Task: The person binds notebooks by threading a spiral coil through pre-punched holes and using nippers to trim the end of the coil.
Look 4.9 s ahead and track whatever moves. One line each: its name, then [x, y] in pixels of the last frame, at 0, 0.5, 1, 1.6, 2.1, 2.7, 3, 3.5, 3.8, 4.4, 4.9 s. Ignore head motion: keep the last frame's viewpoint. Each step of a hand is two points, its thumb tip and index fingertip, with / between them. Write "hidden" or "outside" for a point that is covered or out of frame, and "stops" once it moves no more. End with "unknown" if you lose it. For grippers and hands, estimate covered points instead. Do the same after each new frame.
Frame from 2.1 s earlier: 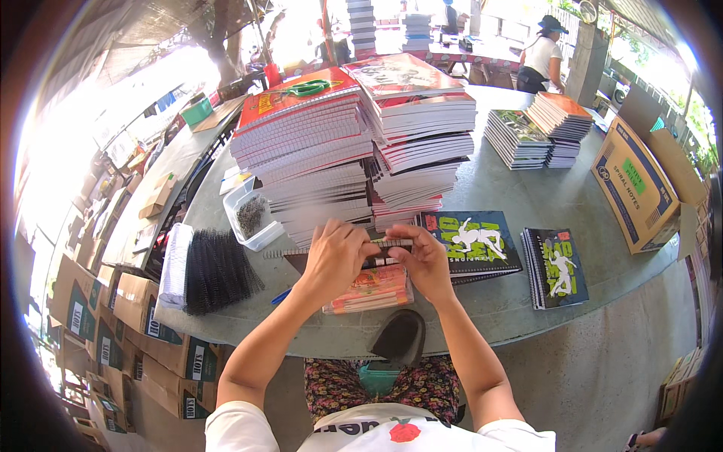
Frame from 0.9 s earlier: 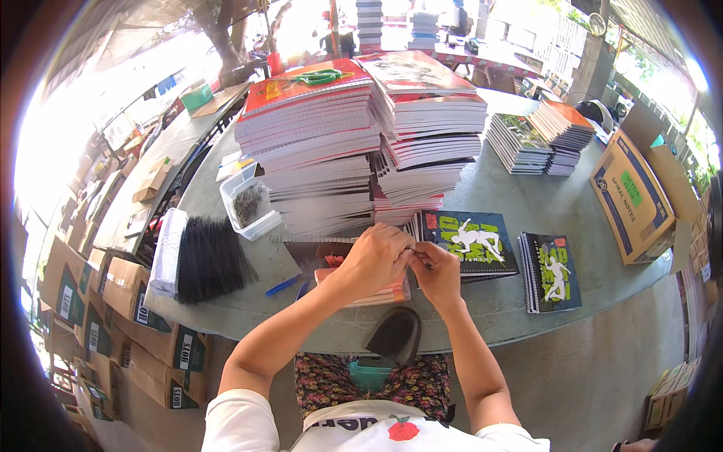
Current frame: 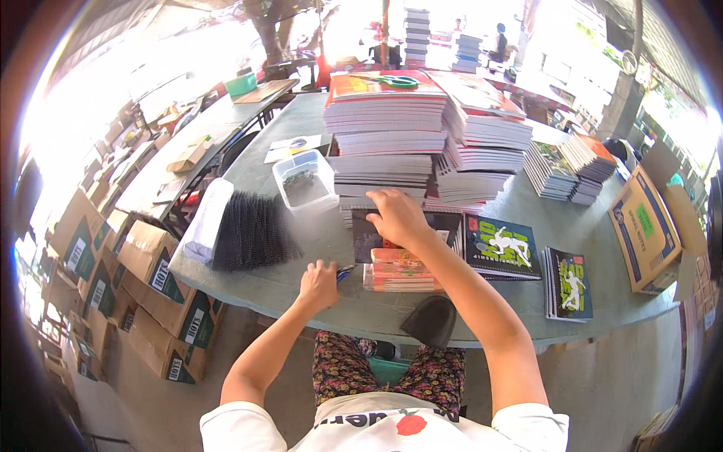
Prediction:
blue-handled nippers: [342, 272] [341, 233] [340, 237] [268, 172] [290, 213] [310, 248] [312, 256] [321, 265] [328, 262] [323, 253] [323, 253]
dark notebook with green and white cover art: [404, 235] [401, 237] [413, 235] [392, 236] [568, 285] [564, 292] [561, 287] [571, 289] [569, 283] stops
small stack of dark punched notebooks: [502, 246] [502, 246] [502, 246] [502, 246] [502, 246] [502, 246] [502, 246] [502, 246] [502, 246] [491, 244] [487, 244]
left hand: [338, 286]/[330, 267] [347, 248]/[347, 241] [347, 245]/[360, 254] [286, 170]/[287, 176] [302, 212]/[300, 214] [317, 249]/[308, 245] [319, 260]/[307, 251] [327, 267]/[311, 252] [332, 264]/[318, 252] outside/[337, 443] [469, 256]/[469, 206]
right hand: [368, 220]/[369, 196] [358, 226]/[343, 218] [360, 225]/[362, 218] [385, 233]/[383, 225] [600, 274]/[593, 269] [588, 287]/[586, 297] [581, 284]/[582, 291] [535, 251]/[540, 247] [470, 282]/[468, 258] [493, 258]/[499, 246] [501, 246]/[502, 228]

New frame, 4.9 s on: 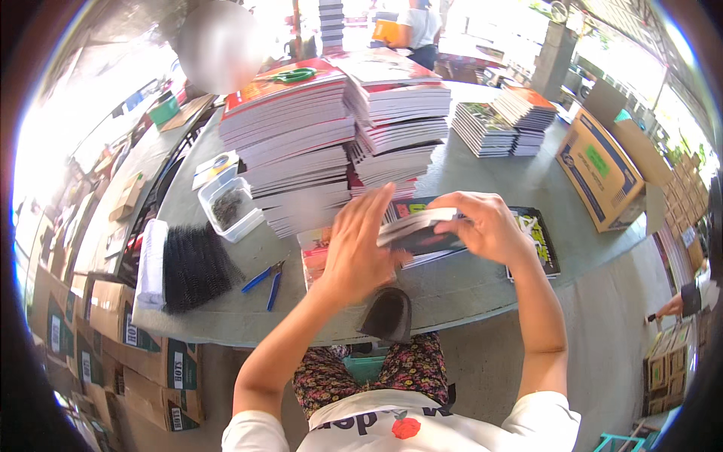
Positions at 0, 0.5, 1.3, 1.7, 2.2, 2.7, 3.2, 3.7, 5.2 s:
dark notebook with green and white cover art: hidden hidden hidden hidden [346, 243] [358, 233] [352, 233] [349, 234] [348, 238]
small stack of dark punched notebooks: [418, 231] [343, 211] [327, 236] [340, 230] [315, 218] stops
black spiral coil: hidden hidden hidden hidden [136, 289] [271, 265] [275, 261] [273, 249] [245, 259]
left hand: [404, 245]/[389, 193] [307, 238]/[303, 220] [240, 264]/[231, 273] [209, 259]/[205, 265] [128, 265]/[129, 260] [283, 278]/[272, 252] [279, 265]/[274, 259] [265, 249]/[266, 244] [393, 313]/[387, 295]
right hand: [437, 226]/[435, 207] [384, 222]/[384, 207] [369, 209]/[377, 197] [298, 230]/[290, 200] [309, 263]/[293, 253] [298, 256]/[301, 239] [290, 248]/[283, 237] [287, 248]/[281, 240] [284, 254]/[279, 245]

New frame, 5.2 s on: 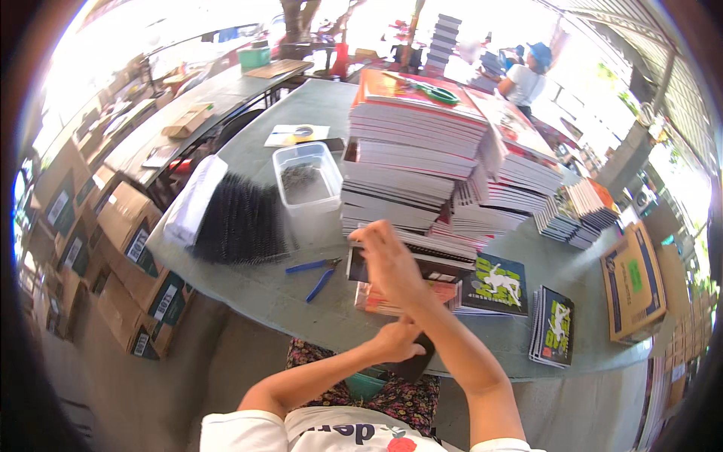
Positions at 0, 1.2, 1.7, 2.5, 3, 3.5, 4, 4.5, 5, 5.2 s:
black rubber pad: [415, 356] [347, 255] [359, 249] [392, 240] [413, 246] [444, 254] [431, 276] [427, 355] stops
dark notebook with green and white cover art: [424, 269] [392, 269] [392, 268] [415, 268] [420, 270] [443, 276] [425, 269] [394, 265] [424, 277] [426, 273]
black spiral coil: [311, 246] [376, 260] [387, 258] [408, 256] [424, 260] [386, 258] [362, 240] [378, 250] [393, 264] [403, 261]
left hand: [419, 347]/[419, 329] [325, 251]/[332, 231] [335, 240]/[339, 218] [370, 235]/[373, 216] [388, 228]/[393, 214] [408, 229]/[413, 212] [414, 266]/[424, 252] [423, 340]/[427, 326] [425, 276]/[426, 262] [425, 271]/[422, 254]
right hand: [354, 258]/[354, 247] [396, 267]/[393, 258] [401, 267]/[396, 255] [439, 266]/[435, 262] [437, 266]/[434, 262] [466, 260]/[431, 267] [451, 259]/[427, 260] [420, 274]/[420, 265] [438, 276]/[439, 264] [444, 276]/[443, 267]

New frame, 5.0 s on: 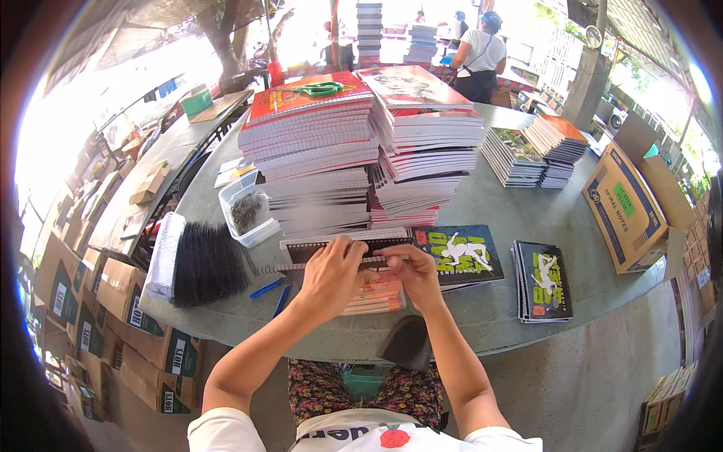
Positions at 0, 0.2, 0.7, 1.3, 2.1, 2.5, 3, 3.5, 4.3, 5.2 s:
blue-handled nippers: [276, 290] [276, 290] [276, 290] [276, 290] [280, 273] [280, 270] [281, 273] [231, 205] [277, 297] [252, 296]
dark notebook with green and white cover art: [366, 270] [367, 265] [329, 269] [340, 263] [314, 264] [315, 266] [331, 258] [348, 261] [561, 264] [533, 284]
black spiral coil: [330, 266] [340, 260] [330, 257] [342, 245] [312, 240] [317, 249] [332, 244] [440, 251] [540, 254] [513, 283]
left hand: [364, 269]/[360, 255] [365, 264]/[356, 249] [399, 266]/[401, 257] [407, 268]/[407, 257] [288, 289]/[292, 286] [292, 277]/[290, 276] [297, 286]/[292, 283] [254, 206]/[255, 211] [270, 274]/[254, 269] [218, 254]/[218, 256]
right hand: [383, 265]/[380, 253] [389, 263]/[384, 255] [396, 268]/[395, 260] [407, 266]/[409, 259] [298, 248]/[291, 234] [289, 259]/[276, 254] [300, 252]/[301, 243] [302, 274]/[296, 264] [540, 272]/[548, 262] [319, 247]/[318, 221]

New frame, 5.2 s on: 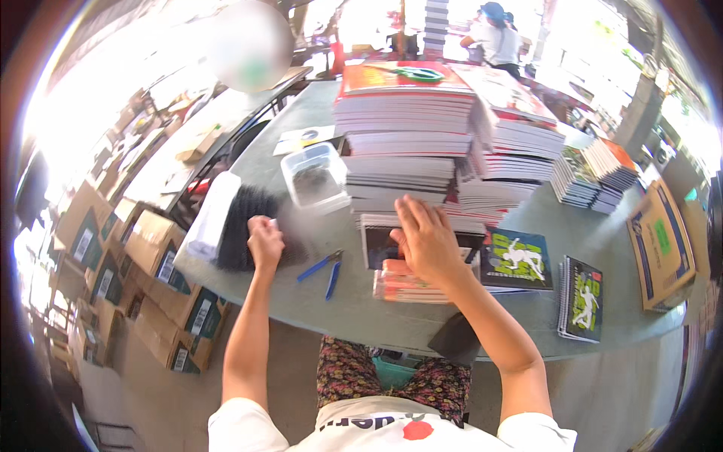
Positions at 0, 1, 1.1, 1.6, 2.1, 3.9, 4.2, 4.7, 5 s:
dark notebook with green and white cover art: hidden [400, 257] [398, 254] [402, 255] [409, 248] [421, 250] stops
black spiral coil: hidden hidden hidden [237, 235] [283, 219] [353, 249] [346, 249] [342, 241] [323, 247]
left hand: [273, 223]/[272, 226] [230, 245]/[228, 253] [226, 238]/[225, 246] [252, 235]/[242, 242] [285, 217]/[289, 207] [349, 245]/[356, 261] [342, 236]/[346, 248] [330, 250]/[328, 243] [454, 334]/[448, 314]
right hand: [395, 231]/[398, 206] [389, 253]/[385, 238] [387, 248]/[384, 234] [390, 248]/[386, 237] [374, 238]/[374, 227] [364, 251]/[365, 241] [358, 256]/[362, 248] [361, 242]/[365, 233] [369, 235]/[368, 222]

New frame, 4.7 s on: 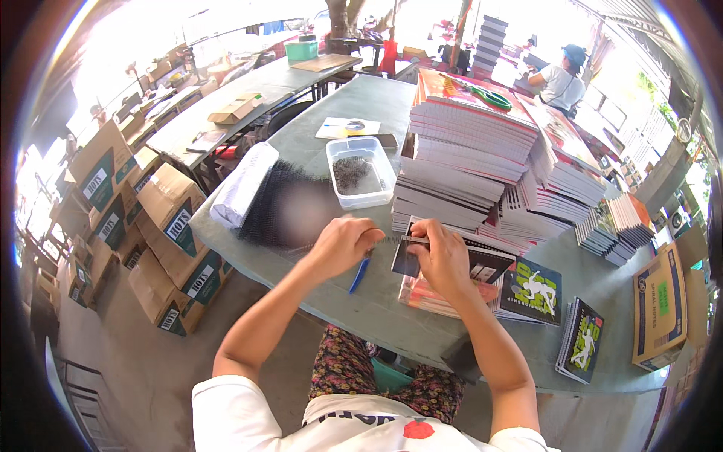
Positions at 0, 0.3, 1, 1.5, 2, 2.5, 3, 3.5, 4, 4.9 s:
black rubber pad: [461, 357] [465, 359] [406, 239] [430, 233] [430, 246] [452, 244] [480, 265] [496, 268] [513, 260] [465, 354]
dark notebook with green and white cover art: [463, 262] [460, 263] [441, 262] [445, 267] [442, 261] [443, 266] [473, 271] [480, 273] [482, 273] [469, 271]
black spiral coil: [386, 237] [367, 239] [419, 245] [442, 257] [438, 250] [445, 256] [473, 261] [483, 265] [492, 262] [446, 253]
left hand: [373, 243]/[372, 236] [465, 350]/[462, 330] [377, 235]/[377, 218] [391, 228]/[388, 206] [412, 251]/[418, 238] [410, 228]/[421, 212] [443, 248]/[449, 231] [461, 253]/[467, 237] [479, 237]/[485, 224] [471, 275]/[471, 264]
right hand: [407, 242]/[412, 235] [414, 238]/[418, 225] [457, 268]/[456, 258] [456, 269]/[457, 259] [456, 267]/[454, 253] [452, 270]/[452, 256] [489, 274]/[487, 265] [486, 271]/[483, 263] [493, 266]/[474, 264] [486, 280]/[489, 265]

